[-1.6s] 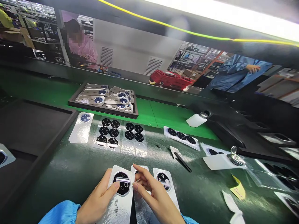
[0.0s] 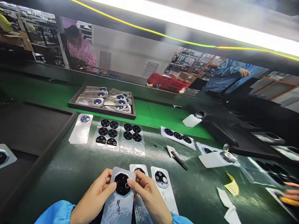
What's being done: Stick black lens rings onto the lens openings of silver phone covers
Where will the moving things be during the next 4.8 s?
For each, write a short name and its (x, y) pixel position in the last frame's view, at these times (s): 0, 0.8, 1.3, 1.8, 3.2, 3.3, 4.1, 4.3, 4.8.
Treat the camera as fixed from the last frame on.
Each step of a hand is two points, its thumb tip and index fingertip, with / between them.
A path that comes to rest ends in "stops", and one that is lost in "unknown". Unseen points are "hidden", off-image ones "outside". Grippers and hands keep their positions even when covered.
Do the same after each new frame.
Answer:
silver phone cover: (119, 198) (95, 193) (52, 175) (6, 156) stops
silver phone cover: (141, 198) (141, 198) (141, 198) (141, 198) (128, 193) (123, 194) (122, 187) stops
black lens ring: (137, 138) (137, 138) (137, 138) (137, 138) (138, 138) (138, 139) (149, 166) (149, 173) (147, 174)
left hand: (118, 181)/(121, 180) (79, 201)/(75, 202) unknown

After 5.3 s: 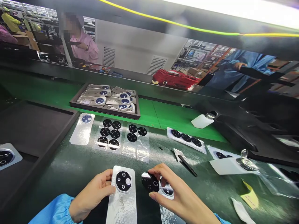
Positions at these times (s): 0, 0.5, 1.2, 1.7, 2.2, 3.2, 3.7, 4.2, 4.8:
black lens ring: (150, 182) (138, 180) (135, 178) (134, 177) (132, 178) (129, 178) (128, 178) (123, 181) (122, 182)
right hand: (152, 192)/(149, 178) (140, 190)/(138, 175) (137, 186)/(135, 173) (137, 185)/(135, 172) (136, 186)/(133, 173) (134, 187)/(130, 172) (134, 187)/(130, 172) (130, 192)/(125, 177) (128, 194)/(124, 178)

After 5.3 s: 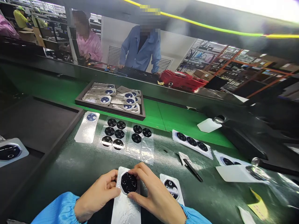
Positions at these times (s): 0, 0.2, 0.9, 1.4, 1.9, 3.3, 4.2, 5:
silver phone cover: (127, 198) (126, 198) (123, 197) (122, 198) (120, 199) (119, 196) (119, 199) (115, 190)
black lens ring: (129, 183) (129, 183) (127, 181) (126, 182) (125, 182) (123, 180) (124, 181) (120, 187)
left hand: (123, 193)/(130, 180) (124, 193)/(132, 179) (119, 184)/(121, 167) (120, 178)/(124, 167) (118, 173)/(124, 167) (119, 173)/(123, 169) (126, 186)/(126, 176) (123, 202)/(114, 188)
right hand: (133, 195)/(129, 178) (132, 194)/(128, 177) (129, 192)/(127, 176) (130, 193)/(125, 174) (131, 191)/(125, 176) (134, 176)/(131, 164) (130, 184)/(130, 172) unknown

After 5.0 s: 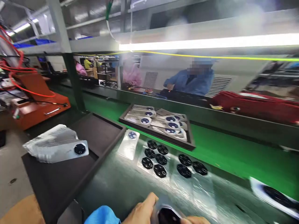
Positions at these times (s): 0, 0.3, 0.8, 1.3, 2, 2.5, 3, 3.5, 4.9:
silver phone cover: (167, 214) (89, 160) hidden hidden (84, 147) stops
silver phone cover: outside outside outside outside outside (164, 218) (163, 219) (163, 220) (165, 222)
black lens ring: (169, 217) hidden hidden hidden (82, 146) stops
black lens ring: (185, 160) (185, 160) (185, 160) (185, 160) (185, 160) (185, 157) (186, 157) (186, 159) (207, 214)
left hand: outside/(160, 215) (89, 163)/(91, 161) unknown

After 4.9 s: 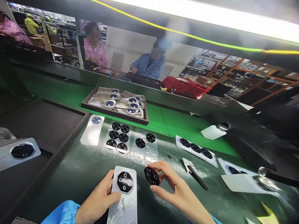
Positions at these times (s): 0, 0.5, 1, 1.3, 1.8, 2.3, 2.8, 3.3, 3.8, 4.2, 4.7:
silver phone cover: (123, 196) (123, 197) (123, 198) (122, 197) (122, 199) (122, 199) (122, 199) (121, 200) (118, 198) stops
black lens ring: (151, 176) (146, 179) (126, 183) (125, 182) (126, 183) (125, 183) (125, 183) (124, 183) (120, 183) stops
left hand: (125, 195)/(127, 176) (125, 196)/(127, 177) (123, 198)/(127, 179) (122, 197)/(126, 180) (123, 197)/(127, 179) (122, 196)/(127, 179) (122, 195)/(127, 178) (120, 190)/(125, 176) (117, 178)/(120, 172) (117, 179)/(120, 174) (116, 175)/(122, 175)
right hand: (152, 184)/(147, 168) (146, 188)/(143, 172) (128, 193)/(126, 174) (125, 193)/(124, 176) (125, 196)/(124, 178) (125, 195)/(124, 178) (125, 195)/(124, 178) (122, 197)/(123, 178) (126, 191)/(120, 172) (125, 191)/(120, 172) (129, 181)/(127, 173)

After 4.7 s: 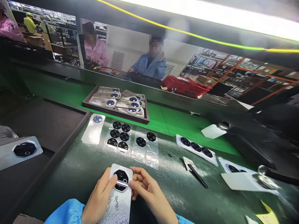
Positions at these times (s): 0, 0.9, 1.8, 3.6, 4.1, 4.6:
silver phone cover: (119, 195) (122, 196) (123, 200) outside outside outside
black lens ring: (121, 180) (123, 180) (125, 180) (21, 155) (17, 156) (17, 156)
left hand: (117, 173)/(123, 173) (129, 187)/(126, 176) (123, 179)/(126, 175) (8, 158)/(17, 142) (94, 137)/(88, 134) (97, 129)/(92, 125)
right hand: (131, 179)/(128, 171) (134, 178)/(132, 178) (135, 176)/(130, 170) unknown

